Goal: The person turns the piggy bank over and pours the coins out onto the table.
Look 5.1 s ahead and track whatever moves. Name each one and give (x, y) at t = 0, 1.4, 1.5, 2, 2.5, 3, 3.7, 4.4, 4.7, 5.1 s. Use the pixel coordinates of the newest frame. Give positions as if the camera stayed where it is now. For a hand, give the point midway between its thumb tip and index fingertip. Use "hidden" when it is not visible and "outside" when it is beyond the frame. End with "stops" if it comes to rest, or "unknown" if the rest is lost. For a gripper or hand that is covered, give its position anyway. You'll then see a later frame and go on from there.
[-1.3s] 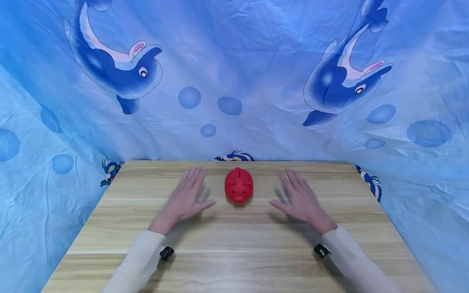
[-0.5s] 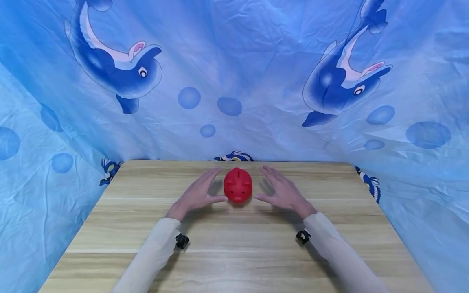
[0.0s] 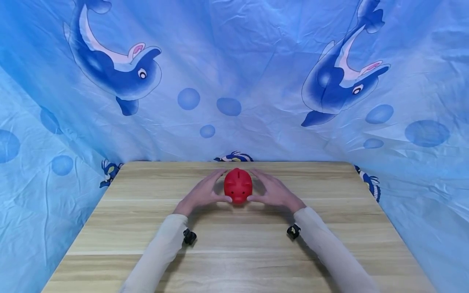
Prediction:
left hand: (226, 185) (230, 182) (230, 182) (230, 179) (231, 178) (231, 175) (228, 173) stops

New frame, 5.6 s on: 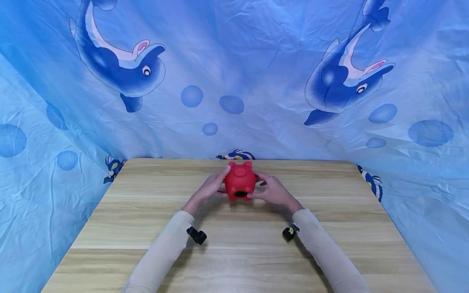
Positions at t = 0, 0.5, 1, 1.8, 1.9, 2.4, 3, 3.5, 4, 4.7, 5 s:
left hand: (227, 172) (228, 173) (233, 180) stops
right hand: (244, 184) (245, 184) (248, 184) (247, 186) (248, 186) (253, 183) (257, 185) (246, 193) (241, 194) stops

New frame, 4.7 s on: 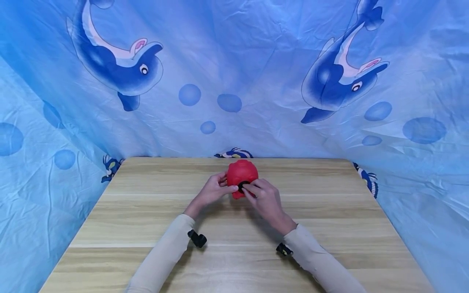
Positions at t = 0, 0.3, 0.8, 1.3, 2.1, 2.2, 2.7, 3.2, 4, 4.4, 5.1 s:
round black stopper: (243, 186) (244, 188) (244, 187) (245, 188) (245, 187) (245, 187) (245, 187) (252, 185) (270, 175) (282, 173) (300, 172)
right hand: (238, 191) (238, 191) (238, 190) (239, 190) (239, 189) (240, 189) (241, 190) (249, 185) (268, 177) (279, 175) (298, 175)

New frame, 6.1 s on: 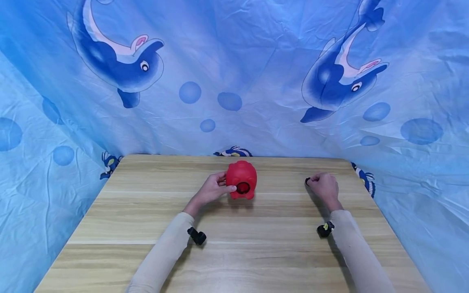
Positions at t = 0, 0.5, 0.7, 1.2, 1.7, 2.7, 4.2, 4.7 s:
right hand: (309, 184) (308, 186) (309, 185) (305, 184) (286, 179) (252, 175) stops

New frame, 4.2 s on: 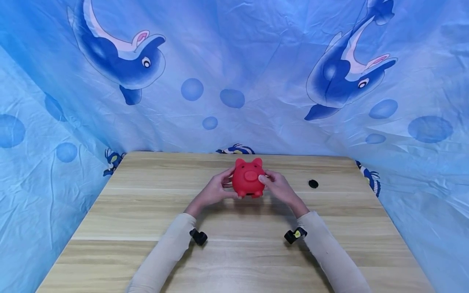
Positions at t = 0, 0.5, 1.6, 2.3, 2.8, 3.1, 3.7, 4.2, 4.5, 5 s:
right hand: (254, 175) (254, 175) (251, 177) (249, 181) (250, 184) stops

